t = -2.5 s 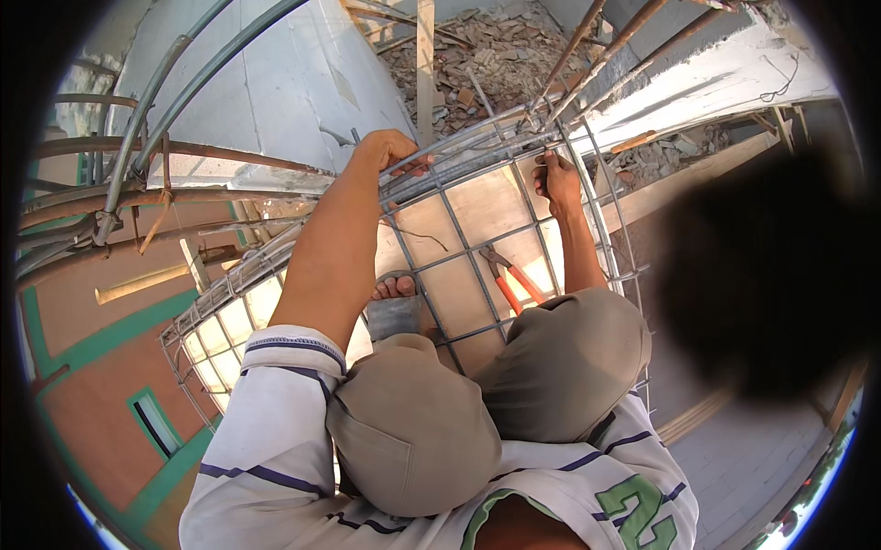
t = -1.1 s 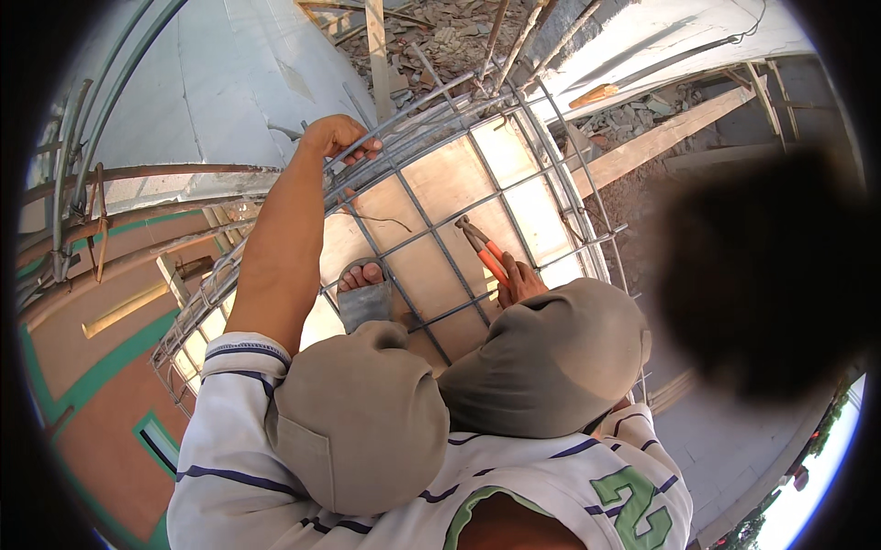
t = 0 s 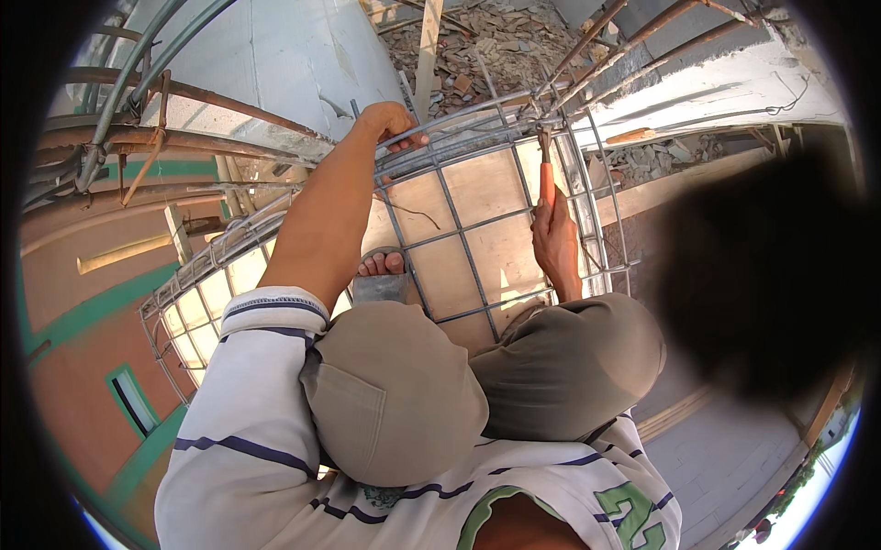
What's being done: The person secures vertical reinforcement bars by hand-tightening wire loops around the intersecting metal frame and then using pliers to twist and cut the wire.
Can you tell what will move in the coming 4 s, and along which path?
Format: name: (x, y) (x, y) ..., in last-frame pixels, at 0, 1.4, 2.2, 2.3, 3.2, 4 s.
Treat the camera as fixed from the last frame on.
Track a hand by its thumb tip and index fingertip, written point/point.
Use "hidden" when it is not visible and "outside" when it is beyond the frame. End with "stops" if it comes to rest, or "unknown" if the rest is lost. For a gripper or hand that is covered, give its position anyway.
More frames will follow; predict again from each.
orange-handled pliers: (546, 176) (492, 267) (495, 267) (496, 263) (524, 262) (524, 262)
short piece of tie wire: (412, 212) (412, 212) (411, 214) (418, 213) (507, 224) (485, 234)
left hand: (428, 142)/(416, 144) (398, 102)/(385, 75) (393, 221)/(400, 212) (395, 219)/(403, 211) (503, 240)/(502, 250) (491, 240)/(481, 233)
right hand: (538, 203)/(550, 188) (515, 302)/(514, 267) (509, 291)/(515, 272) (507, 277)/(512, 262) (532, 208)/(522, 203) (505, 248)/(496, 237)

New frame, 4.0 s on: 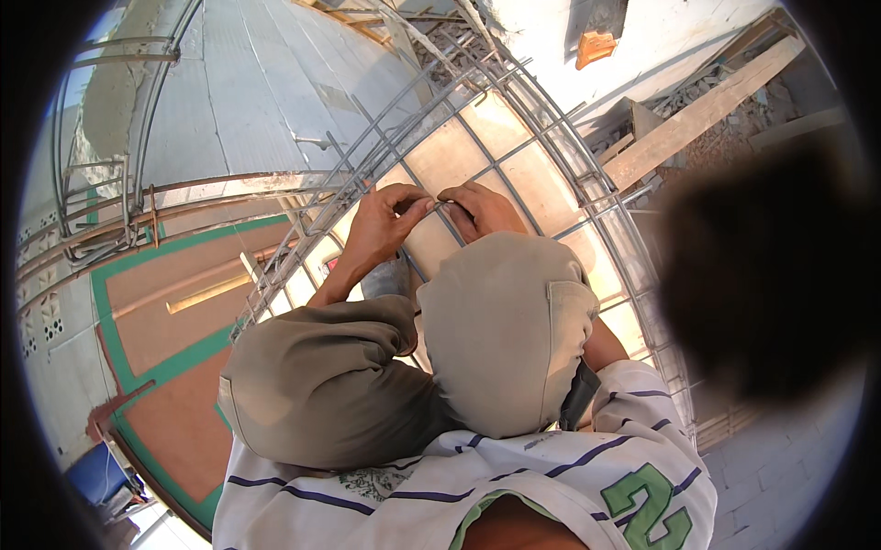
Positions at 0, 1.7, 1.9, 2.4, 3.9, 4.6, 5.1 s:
short piece of tie wire: (438, 202) (490, 115) (489, 105) (485, 96) (481, 117) (482, 108) (472, 107)
left hand: (432, 205)/(428, 202) (485, 122)/(482, 120) (472, 115)/(467, 118) (456, 108)/(459, 100) (433, 107)/(442, 92) (437, 96)/(442, 103) (442, 103)/(447, 105)
right hand: (454, 209)/(445, 201) (504, 137)/(504, 137) (508, 133)/(504, 134) (507, 118)/(505, 116) (488, 148)/(483, 147) (483, 125)/(485, 125) (473, 111)/(472, 115)

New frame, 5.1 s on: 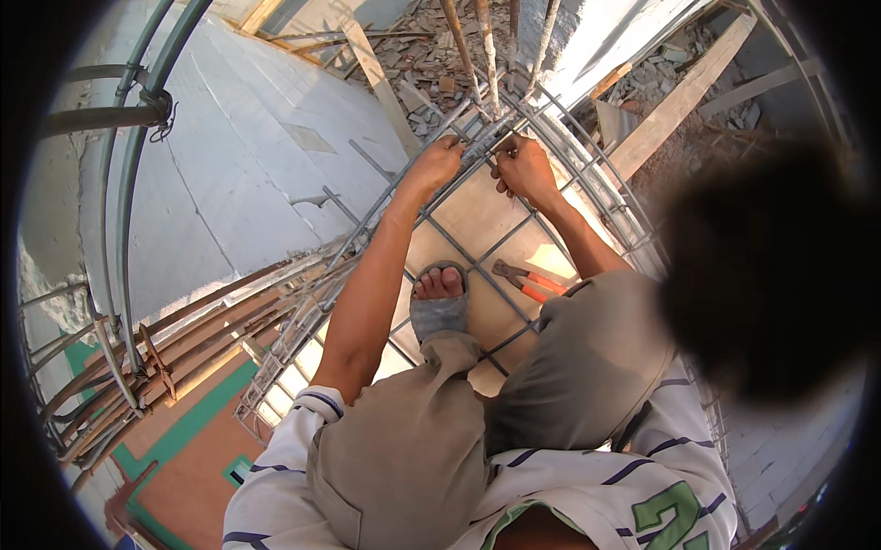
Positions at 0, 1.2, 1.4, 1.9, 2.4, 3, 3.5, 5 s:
short piece of tie wire: (497, 148) (488, 151) (480, 156) (494, 154) (502, 145) (498, 145) (498, 146) (507, 144)
left hand: (465, 146)/(461, 144) (470, 143)/(467, 140) (460, 136)/(451, 137) (480, 143)/(463, 124) (491, 141)/(482, 135) (492, 141)/(482, 130) (486, 142)/(483, 125) (489, 154)/(482, 133)
right hand: (501, 154)/(496, 157) (501, 155)/(494, 152) (499, 163)/(493, 157) (496, 175)/(483, 172) (485, 149)/(475, 144) (479, 163)/(470, 161) (507, 168)/(499, 160) (514, 163)/(507, 125)

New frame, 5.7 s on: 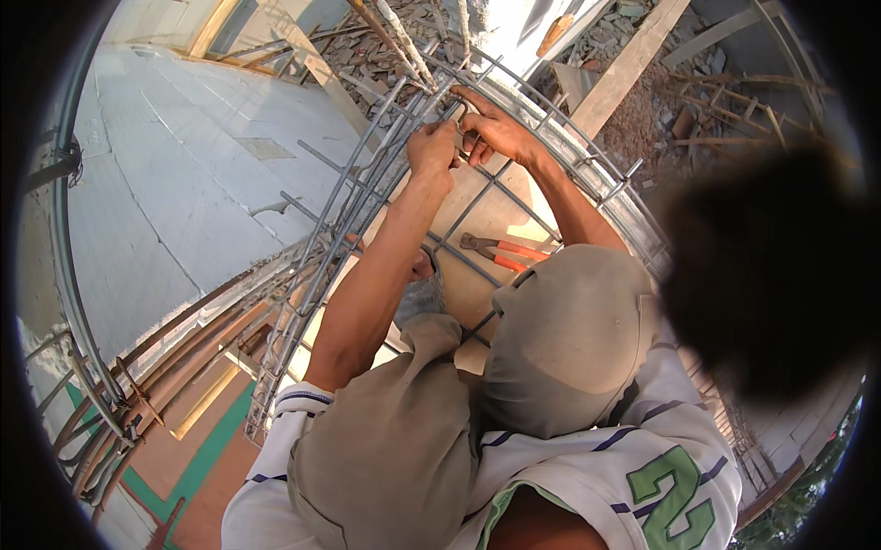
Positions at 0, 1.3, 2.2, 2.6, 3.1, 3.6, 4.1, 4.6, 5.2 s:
orange-handled pliers: (500, 252) (500, 252) (500, 252) (500, 252) (500, 252) (500, 252) (500, 252) (491, 253) (514, 205)
short piece of tie wire: (458, 121) (448, 109) (447, 111) (446, 109) (448, 107) (450, 109) (452, 115) stops
left hand: (449, 122)/(449, 127) (466, 123)/(459, 125) (435, 117)/(441, 118) (440, 109)/(446, 112) (438, 106)/(444, 106) (442, 110)/(442, 108) (448, 105)/(443, 104) (448, 110)/(441, 108) (458, 120)/(442, 117)
right hand: (464, 127)/(454, 94) (454, 107)/(443, 106) (456, 105)/(447, 106) (454, 111)/(446, 104) (466, 123)/(457, 104) (460, 131)/(461, 122) (456, 137)/(450, 131) (528, 276)/(515, 240) (538, 244)/(521, 222)

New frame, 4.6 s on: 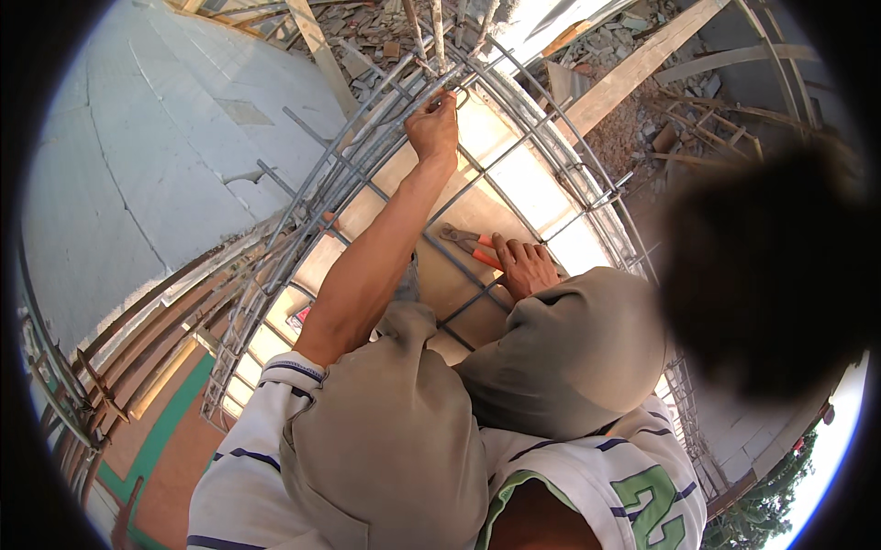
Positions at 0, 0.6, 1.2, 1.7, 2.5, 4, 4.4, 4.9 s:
orange-handled pliers: (478, 246) (517, 203) (515, 180) (469, 145) (454, 140) (462, 147) (460, 124) (455, 148)
left hand: (455, 94)/(447, 91) (464, 106)/(446, 100) (459, 138)/(452, 141) (433, 132)/(432, 131) (426, 119)/(418, 123) (457, 107)/(468, 128) (468, 113)/(465, 135) (465, 115)/(465, 132)
right hand: (508, 273)/(501, 235) (528, 244)/(513, 219) (524, 221)/(509, 188) (480, 183)/(463, 150) (452, 174)/(439, 133) (464, 138)/(448, 151) (468, 159)/(466, 177) (472, 159)/(436, 161)

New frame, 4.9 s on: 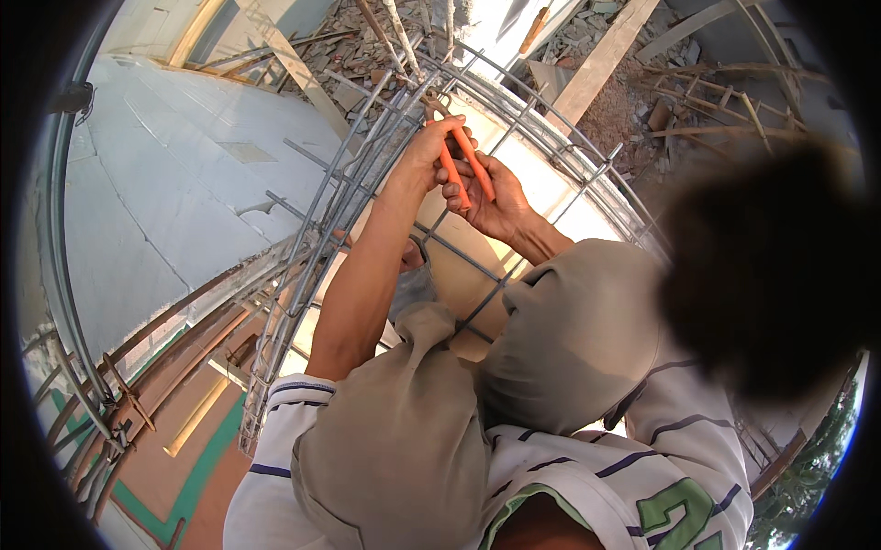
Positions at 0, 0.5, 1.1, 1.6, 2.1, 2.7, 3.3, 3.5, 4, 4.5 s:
orange-handled pliers: (454, 146) (444, 143) (447, 134) (450, 141) (443, 145) (457, 126) (447, 131) (442, 136) (437, 145) (438, 135)
left hand: (460, 117)/(463, 134) (463, 130)/(458, 138) (463, 143)/(443, 163) (457, 136)/(462, 149) (456, 135)/(455, 147) (483, 120)/(483, 128) (466, 150)/(456, 171) (464, 151)/(445, 175) (462, 144)/(460, 157) (454, 150)/(448, 167)
right hand: (472, 155)/(438, 162) (428, 195)/(436, 190) (431, 184)/(436, 189) (447, 170)/(441, 172) (436, 168)/(425, 187) (493, 171)/(505, 160) (448, 187)/(452, 201) (436, 179)/(431, 196) (430, 173)/(419, 184) (425, 195)/(438, 193)

